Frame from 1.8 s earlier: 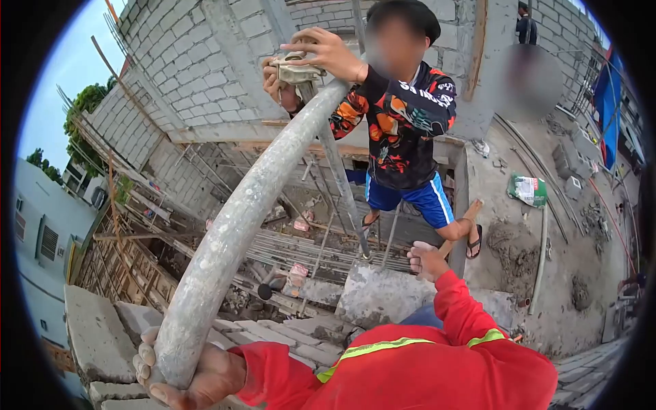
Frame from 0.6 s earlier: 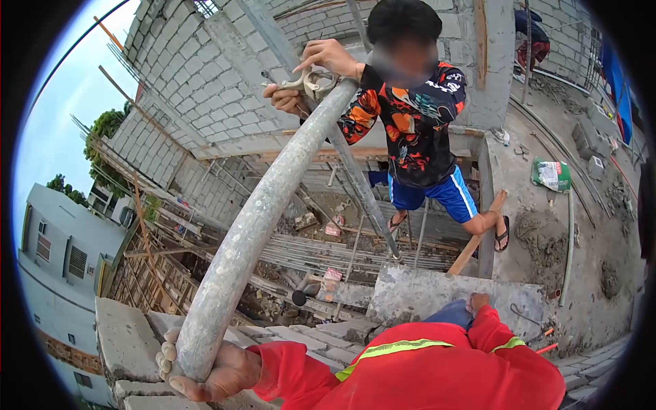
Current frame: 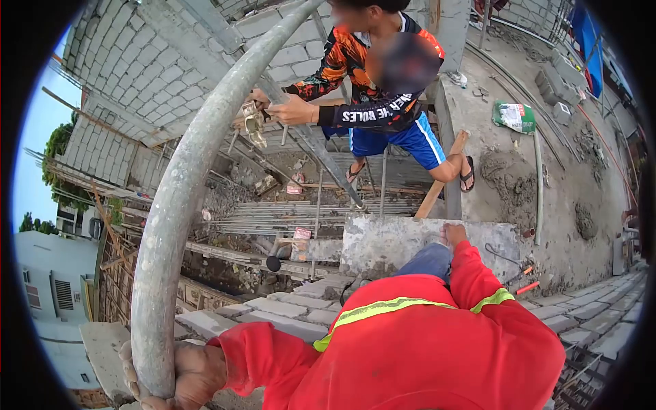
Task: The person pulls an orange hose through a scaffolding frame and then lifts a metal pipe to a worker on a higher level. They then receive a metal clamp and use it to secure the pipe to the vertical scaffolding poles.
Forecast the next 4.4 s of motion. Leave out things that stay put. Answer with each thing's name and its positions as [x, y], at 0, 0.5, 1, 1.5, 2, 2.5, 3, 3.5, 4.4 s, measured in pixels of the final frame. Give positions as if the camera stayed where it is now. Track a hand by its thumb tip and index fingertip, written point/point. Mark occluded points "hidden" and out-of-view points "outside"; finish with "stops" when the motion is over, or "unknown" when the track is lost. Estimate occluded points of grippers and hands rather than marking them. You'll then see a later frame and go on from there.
long galvanized metal pipe: [188, 164] [190, 140] [181, 149] [193, 139] [202, 125] [184, 162] [194, 140] [186, 149] [164, 76]
left hand: [154, 402]/[131, 380] [149, 406]/[126, 386] [143, 400]/[122, 379] [145, 398]/[121, 374] [139, 399]/[130, 381] [142, 404]/[137, 389] [144, 409]/[140, 393] [144, 408]/[134, 389] outside
right hand: [445, 224]/[442, 223] [419, 110]/[412, 99] [416, 228]/[415, 224] [440, 236]/[438, 235] [453, 249]/[452, 247] [455, 251]/[452, 252] [453, 254]/[452, 254] [452, 253]/[451, 252] [428, 219]/[426, 214]

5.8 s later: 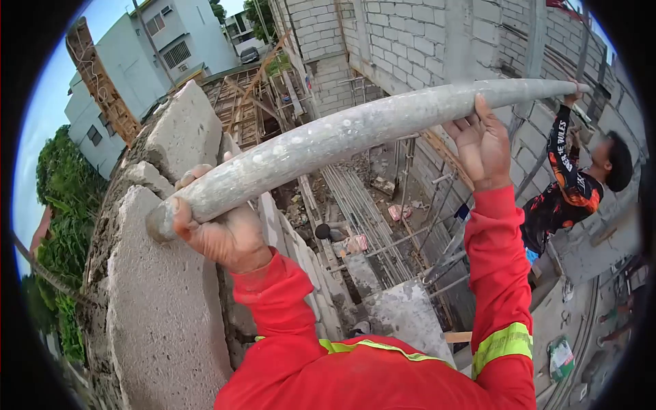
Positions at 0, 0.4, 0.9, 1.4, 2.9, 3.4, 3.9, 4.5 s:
long galvanized metal pipe: [359, 127] [364, 126] [484, 116] [484, 114] hidden [477, 107] [487, 107] [502, 109]
left hand: [179, 203]/[185, 184] [153, 222]/[166, 194] [219, 200]/[180, 192] [219, 202]/[185, 181] unknown
right hand: [488, 101]/[470, 92] [486, 99]/[466, 92] [518, 101]/[502, 96] [528, 98]/[515, 93] unknown

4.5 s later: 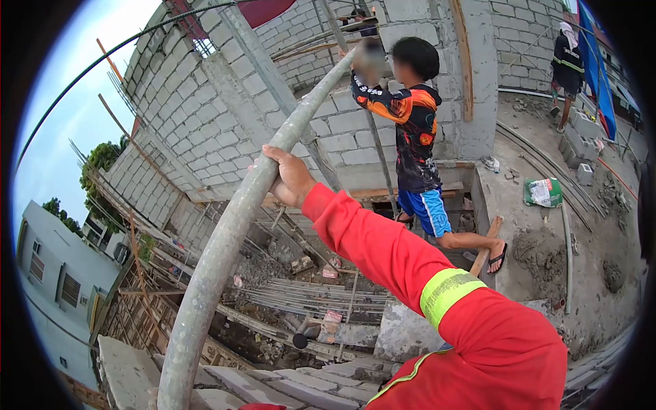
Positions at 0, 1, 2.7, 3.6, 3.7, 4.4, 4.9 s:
long galvanized metal pipe: [247, 200] [253, 228] [267, 230] [249, 258] [256, 248] [211, 307] [189, 349]
left hand: outside outside outside/[166, 400] outside/[162, 400] outside/[162, 400] outside/[154, 408] outside/[155, 406]
right hand: [269, 148]/[265, 152] [289, 164]/[286, 168] [480, 324]/[481, 324] [482, 349]/[488, 348] [482, 351]/[488, 349] [480, 340]/[482, 337] [472, 324]/[474, 321]

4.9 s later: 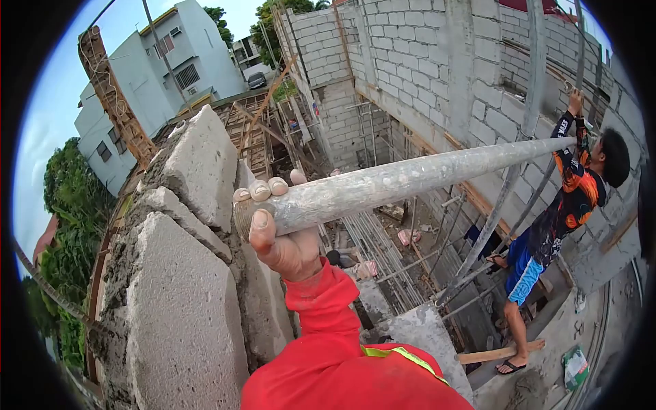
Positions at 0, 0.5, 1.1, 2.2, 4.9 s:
long galvanized metal pipe: [387, 182] [476, 166] [487, 163] [503, 168] hidden
left hand: [265, 220]/[250, 198] [275, 220]/[264, 193] [262, 221]/[260, 185] [273, 244]/[268, 232] unknown
right hand: [463, 385]/[466, 384] [439, 406]/[445, 409] stops

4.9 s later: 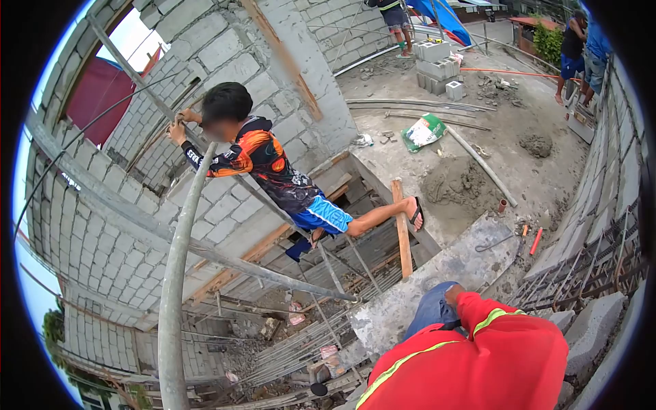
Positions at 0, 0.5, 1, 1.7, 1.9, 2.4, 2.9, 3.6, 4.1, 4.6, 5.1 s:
long galvanized metal pipe: hidden hidden hidden [166, 328] [168, 324] [167, 319] [166, 324] [165, 324] [165, 324] [164, 324] [140, 327]

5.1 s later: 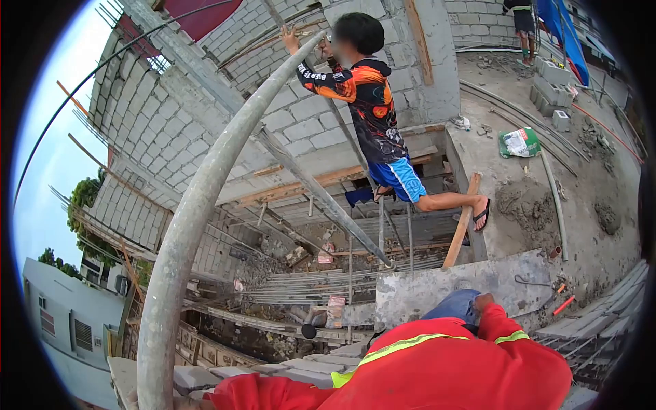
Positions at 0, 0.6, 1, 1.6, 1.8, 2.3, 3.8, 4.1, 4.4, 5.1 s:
long galvanized metal pipe: [199, 195] [166, 167] [139, 164] [168, 172] [168, 182] [167, 183] [144, 211] [123, 287] [116, 294] [157, 195]
right hand: [473, 306]/[477, 306] [472, 306]/[476, 306] [475, 307]/[476, 308] [475, 294]/[475, 298] [474, 284]/[475, 286] [313, 182]/[311, 179] [196, 132]/[196, 132] [181, 152]/[181, 159] [211, 165]/[210, 168] [456, 272]/[454, 274]

